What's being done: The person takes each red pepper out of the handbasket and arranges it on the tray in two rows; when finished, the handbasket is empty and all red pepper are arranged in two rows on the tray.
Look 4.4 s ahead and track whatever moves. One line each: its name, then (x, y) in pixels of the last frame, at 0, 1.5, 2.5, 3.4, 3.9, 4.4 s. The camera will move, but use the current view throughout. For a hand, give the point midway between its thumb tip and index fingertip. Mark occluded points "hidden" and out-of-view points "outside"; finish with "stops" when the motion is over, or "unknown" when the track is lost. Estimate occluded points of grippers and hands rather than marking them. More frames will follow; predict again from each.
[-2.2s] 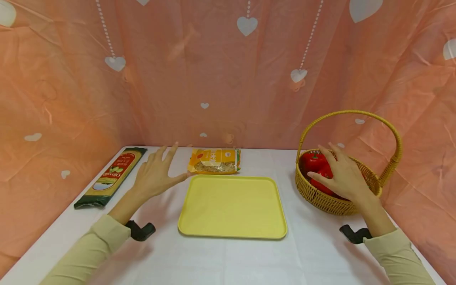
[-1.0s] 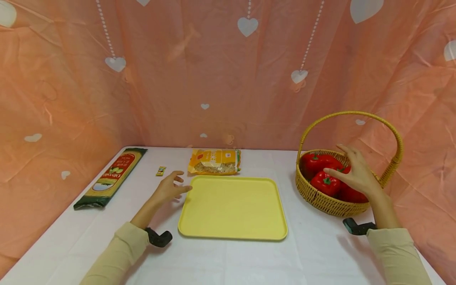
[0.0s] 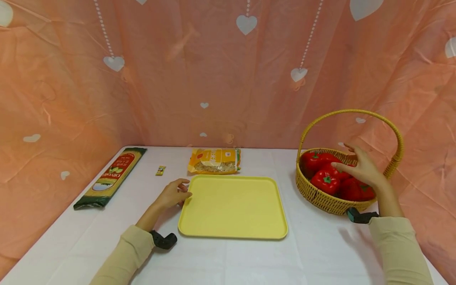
right hand: (336, 153) (328, 142) (320, 155) (316, 157) (313, 159) (311, 159)

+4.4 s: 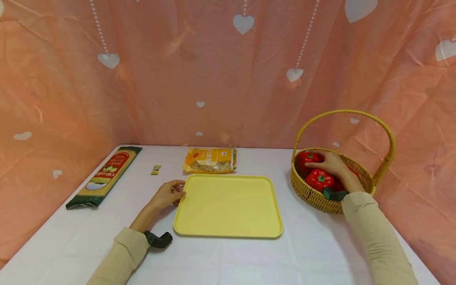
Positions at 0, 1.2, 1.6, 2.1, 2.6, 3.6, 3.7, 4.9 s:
red bell pepper: (308, 162) (310, 150) (311, 147) (280, 153) (236, 160) (204, 171) (203, 172) (199, 174)
right hand: (307, 158) (313, 147) (315, 143) (281, 148) (237, 156) (206, 167) stops

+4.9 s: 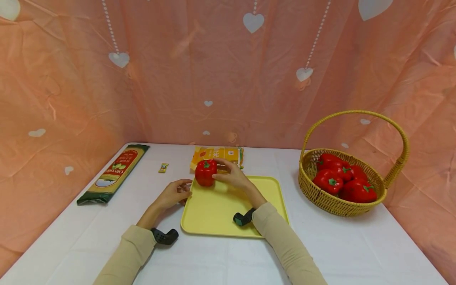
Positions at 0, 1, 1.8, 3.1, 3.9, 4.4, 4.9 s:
right hand: (211, 167) (212, 167) (225, 150) (328, 136) (333, 148) (331, 156) (329, 163)

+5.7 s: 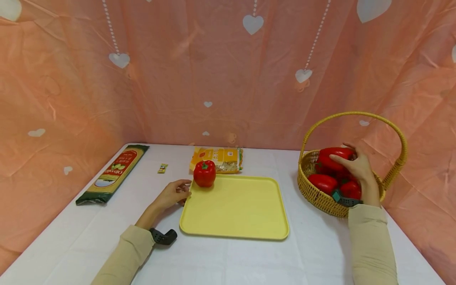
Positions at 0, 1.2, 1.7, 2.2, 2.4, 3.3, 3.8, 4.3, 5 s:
red bell pepper: (335, 158) (285, 142) (244, 149) (235, 160) (234, 163) (232, 172) stops
right hand: (335, 148) (282, 136) (239, 145) (228, 156) (228, 160) (226, 170) (225, 170) (227, 163) (264, 139)

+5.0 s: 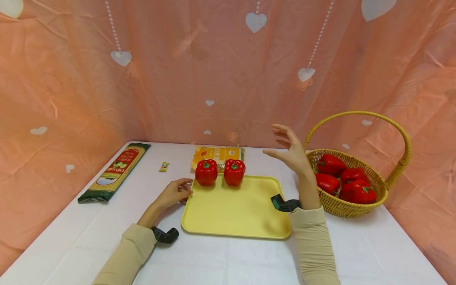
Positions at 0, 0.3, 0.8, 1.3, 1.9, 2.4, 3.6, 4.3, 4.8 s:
red bell pepper: (331, 165) (331, 165) (331, 165) (331, 165) (331, 165) (328, 163) (329, 148) (305, 151) (281, 154)
right hand: (266, 139) (299, 137) (324, 138) (329, 139) (324, 153) (324, 162) (331, 145) (309, 147) (285, 153)

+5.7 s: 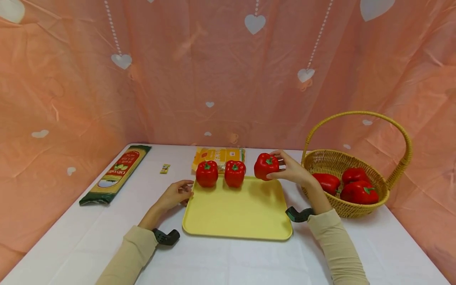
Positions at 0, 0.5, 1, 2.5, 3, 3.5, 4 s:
right hand: (266, 166) (265, 172) (264, 174) (288, 161) (318, 155) (334, 149) (328, 153)

